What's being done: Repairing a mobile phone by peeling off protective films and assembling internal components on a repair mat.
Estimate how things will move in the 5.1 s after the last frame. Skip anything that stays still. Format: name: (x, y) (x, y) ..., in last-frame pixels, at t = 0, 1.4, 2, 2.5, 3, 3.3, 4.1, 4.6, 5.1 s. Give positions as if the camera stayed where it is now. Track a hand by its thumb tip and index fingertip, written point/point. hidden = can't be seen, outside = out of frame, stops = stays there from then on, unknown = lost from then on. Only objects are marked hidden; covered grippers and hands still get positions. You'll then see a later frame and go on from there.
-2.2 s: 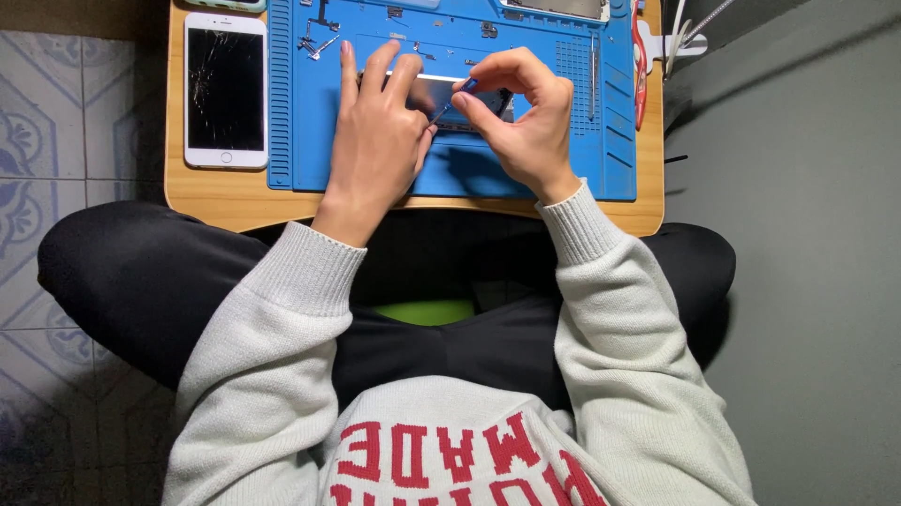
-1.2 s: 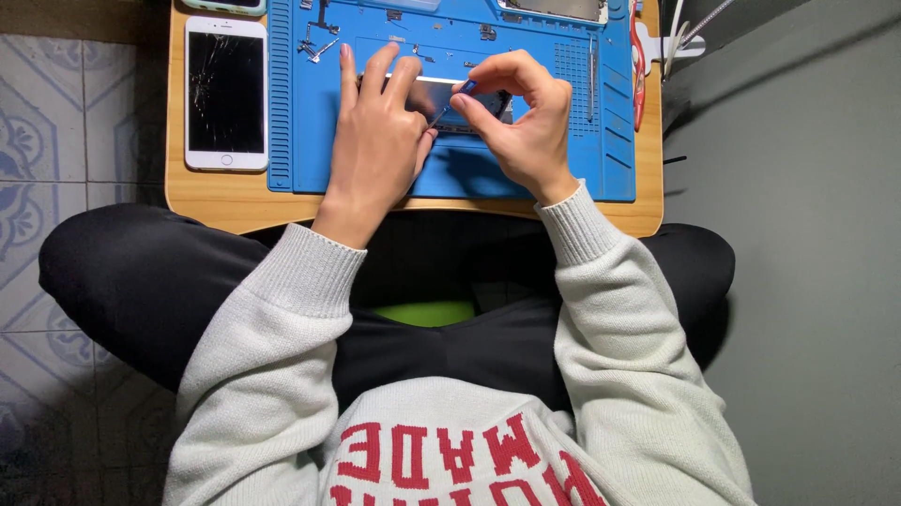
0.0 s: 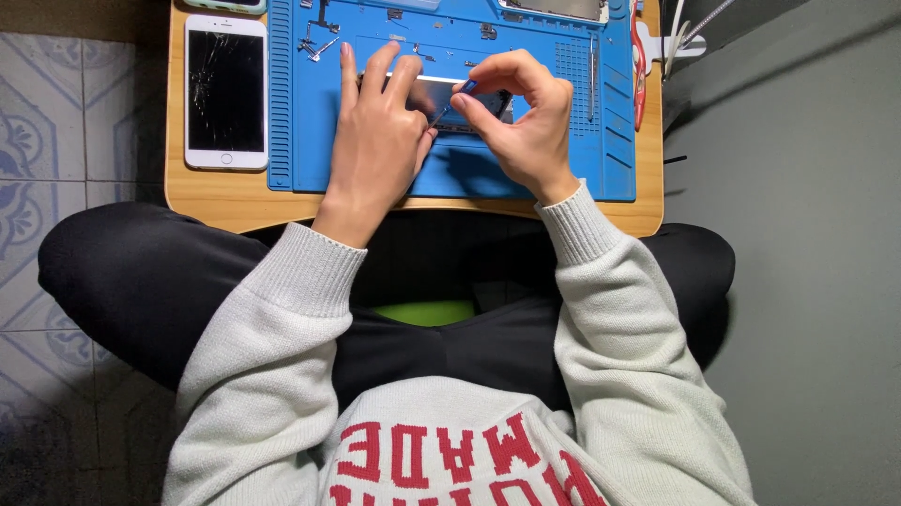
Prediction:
small blue screwdriver: (463, 91) (455, 95) (450, 89) stops
right hand: (455, 101)/(470, 76) (448, 102)/(459, 85) (442, 93)/(452, 74) (441, 77)/(446, 77) (437, 79)/(444, 84) (440, 84)/(439, 78) stops

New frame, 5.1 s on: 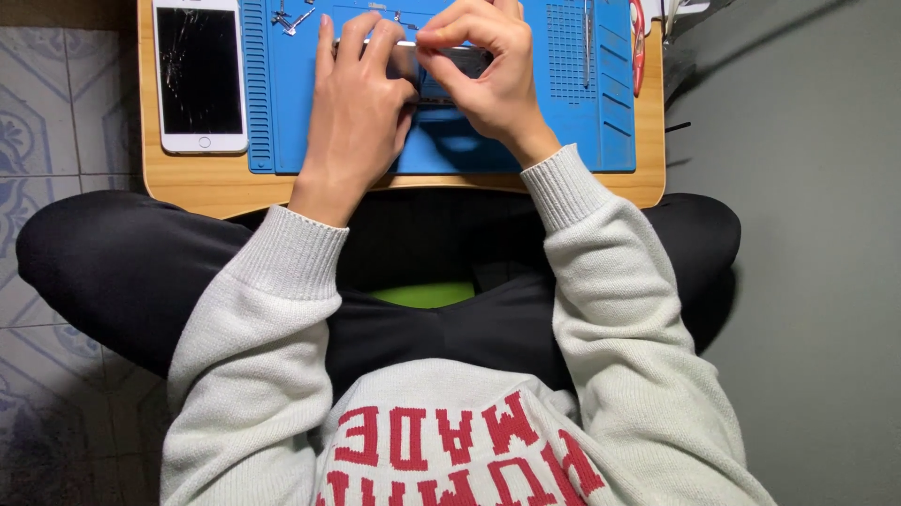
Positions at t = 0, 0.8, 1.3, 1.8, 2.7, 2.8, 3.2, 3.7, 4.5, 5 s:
small blue screwdriver: (422, 66) (428, 62) (428, 61) (422, 66) (423, 66) (425, 66) (432, 54) (463, 38) hidden hidden
left hand: (405, 101)/(402, 104) (411, 102)/(406, 106) (401, 99)/(401, 105) (400, 97)/(402, 104) (400, 97)/(401, 102) (398, 94)/(401, 98) (402, 95)/(403, 96) (400, 102)/(403, 103) (400, 102)/(406, 96) (379, 80)/(390, 67)
right hand: (423, 57)/(422, 55) (427, 55)/(428, 40) (427, 61)/(426, 32) (420, 64)/(425, 51) (417, 57)/(432, 50) (418, 55)/(435, 52) (419, 55)/(437, 51) (481, 34)/(486, 25) (419, 152)/(397, 136) (389, 151)/(385, 131)

